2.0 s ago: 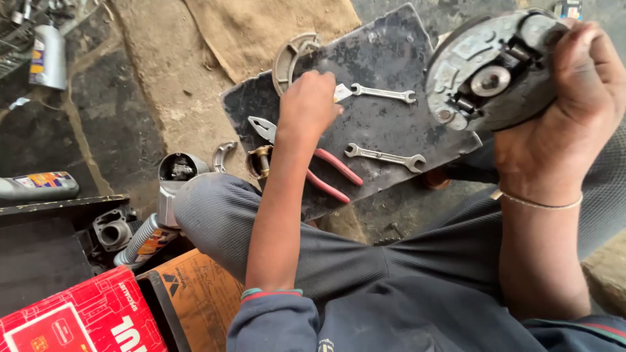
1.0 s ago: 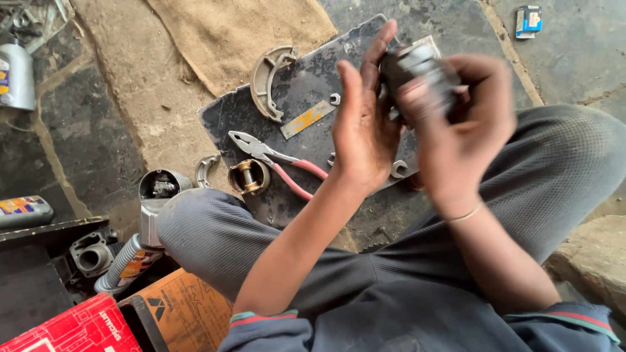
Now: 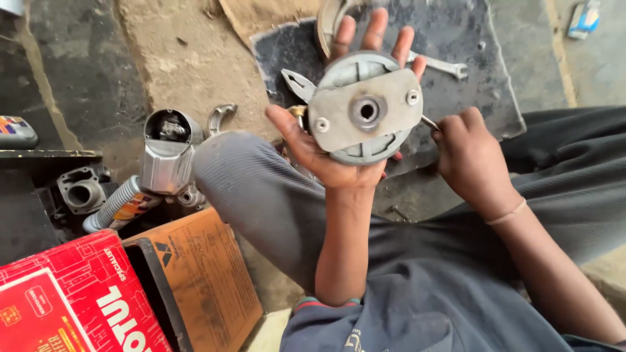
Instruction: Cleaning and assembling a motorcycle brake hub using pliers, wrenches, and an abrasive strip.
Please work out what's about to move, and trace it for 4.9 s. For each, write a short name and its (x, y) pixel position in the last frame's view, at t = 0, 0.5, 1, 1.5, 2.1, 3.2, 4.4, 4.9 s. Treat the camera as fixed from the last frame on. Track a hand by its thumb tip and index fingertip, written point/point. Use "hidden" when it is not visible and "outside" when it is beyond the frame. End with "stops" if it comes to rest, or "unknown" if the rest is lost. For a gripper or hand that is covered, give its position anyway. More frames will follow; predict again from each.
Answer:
round metal brake hub: (366, 110) (381, 117) (379, 120) (374, 120) (375, 114) (371, 134) (379, 142) (381, 125)
larger open-ended wrench: (429, 123) (419, 145) hidden hidden (468, 115) hidden hidden hidden
left hand: (263, 116)/(348, 28) (287, 109)/(374, 37) (287, 110)/(371, 42) (278, 116)/(366, 43) (277, 119)/(364, 38) (269, 144)/(353, 46) (274, 139)/(358, 51) (295, 123)/(362, 51)
right hand: (439, 136)/(443, 127) (435, 182)/(439, 182) (545, 191)/(514, 179) outside (475, 165)/(473, 159) (480, 189)/(474, 181) (509, 288)/(496, 260) (553, 206)/(545, 200)

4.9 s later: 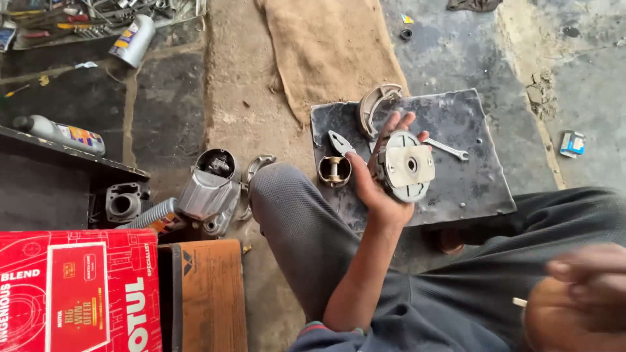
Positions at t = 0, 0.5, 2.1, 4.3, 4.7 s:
left hand: (345, 154)/(399, 117) (349, 154)/(402, 119) (335, 155)/(398, 121) (363, 144)/(416, 147) (370, 142)/(425, 147)
right hand: (549, 272)/(542, 268) (474, 254)/(474, 235) (512, 225)/(499, 234) unknown

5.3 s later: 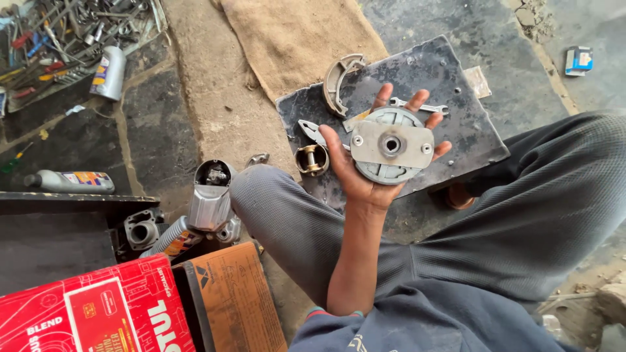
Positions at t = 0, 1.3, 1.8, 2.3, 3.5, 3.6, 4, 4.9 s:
round metal brake hub: (391, 146) (385, 144) (383, 146) (383, 144) (372, 158) (376, 142) stops
larger open-ended wrench: hidden hidden (481, 179) hidden (470, 175) (472, 158) (502, 97) (464, 138)
left hand: (319, 126)/(387, 91) (312, 127)/(379, 90) (308, 138)/(376, 91) (308, 134)/(369, 89) (297, 144)/(353, 85) (301, 142)/(356, 85) (335, 128)/(347, 106) (354, 113)/(355, 115)
right hand: (407, 173)/(411, 170) (581, 184)/(573, 190) (478, 203)/(477, 202) (554, 167)/(552, 168) (460, 189)/(458, 202) (464, 183)/(457, 195) (497, 118)/(487, 133) (479, 142)/(483, 132)

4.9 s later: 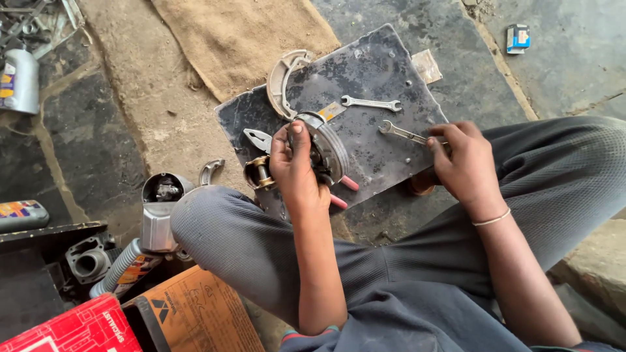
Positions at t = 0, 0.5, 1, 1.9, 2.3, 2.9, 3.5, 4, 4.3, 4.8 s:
round metal brake hub: (325, 148) (361, 149) (370, 146) (365, 149) stops
larger open-ended wrench: (416, 138) (418, 142) (421, 139) (418, 133) (427, 131) (430, 121) (411, 145) (385, 145) stops
red-handled pliers: (264, 143) (264, 143) (264, 143) (264, 143) (264, 143) (264, 143) (264, 143) (289, 161) (289, 160) (322, 128)
left hand: (296, 126)/(298, 125) (351, 127)/(338, 119) (347, 121)/(342, 118) (325, 116)/(334, 109) (276, 128)/(329, 106) (259, 137)/(315, 92) (149, 233)/(186, 158) (135, 244)/(159, 173) (144, 239)/(166, 173) (213, 177)/(218, 143)
right hand: (431, 142)/(434, 130) (434, 143)/(437, 132) (431, 140)/(436, 128) (428, 154)/(430, 139) (433, 146)/(438, 131) (432, 137)/(431, 123) (415, 150)/(419, 145) (312, 198)/(318, 175) (316, 196)/(322, 180) (377, 183)/(354, 175)

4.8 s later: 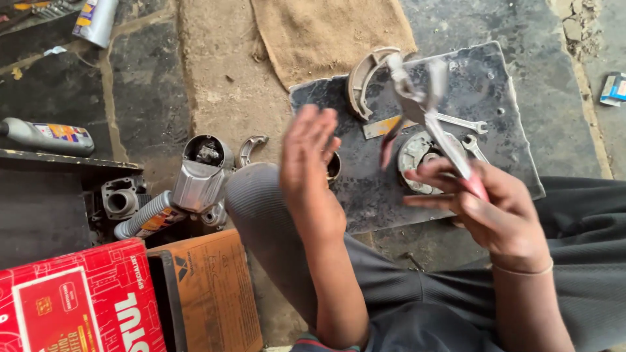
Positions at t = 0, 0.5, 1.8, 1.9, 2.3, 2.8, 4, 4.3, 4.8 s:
red-handled pliers: (426, 122) (566, 108) outside outside outside (576, 93) (429, 154) (429, 158) (422, 170)
yellow and grey abrasive strip: (383, 126) (383, 126) (383, 126) (383, 126) (414, 119) (400, 116) (385, 151) (391, 156) (396, 165)
left hand: (302, 142)/(308, 108) (484, 189)/(485, 159) (408, 125)/(397, 115) (407, 127)/(396, 116) (406, 127)/(399, 119) (383, 128)/(375, 108) (360, 166)/(351, 163) (366, 171)/(357, 170) (364, 186)/(354, 172)
right hand: (468, 196)/(441, 181) (528, 234)/(530, 225) (574, 211)/(562, 187) (576, 210)/(563, 187) (583, 210)/(564, 192) (536, 250)/(499, 201) (470, 262)/(450, 239) (475, 263)/(453, 246) (465, 273)/(449, 252)

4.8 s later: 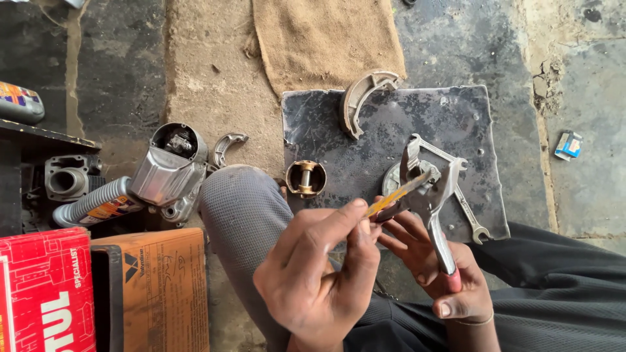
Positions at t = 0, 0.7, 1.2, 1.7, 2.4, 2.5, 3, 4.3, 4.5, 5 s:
red-handled pliers: (425, 208) (418, 215) (421, 204) (417, 203) (426, 199) (426, 199) (427, 192) (414, 184) (404, 186) (397, 182)
yellow and grey abrasive strip: (393, 197) (378, 196) (379, 192) (379, 189) (392, 188) (392, 187) (407, 188) (366, 180) stops
left hand: (362, 215)/(355, 200) (345, 221)/(334, 207) (344, 212)/(334, 197) (349, 208)/(336, 197) (369, 210)/(356, 210) (369, 210)/(356, 210) (392, 215)/(380, 202) (457, 248)/(440, 189) (447, 236)/(437, 191) (438, 227)/(427, 186)
right hand: (441, 311)/(426, 286) (439, 312)/(424, 289) (439, 308)/(417, 281) (427, 305)/(410, 276) (418, 295)/(405, 271) (417, 291)/(404, 270) (399, 270)/(403, 256) (399, 208)/(406, 201) (396, 203)/(404, 199) (384, 199)/(393, 193)

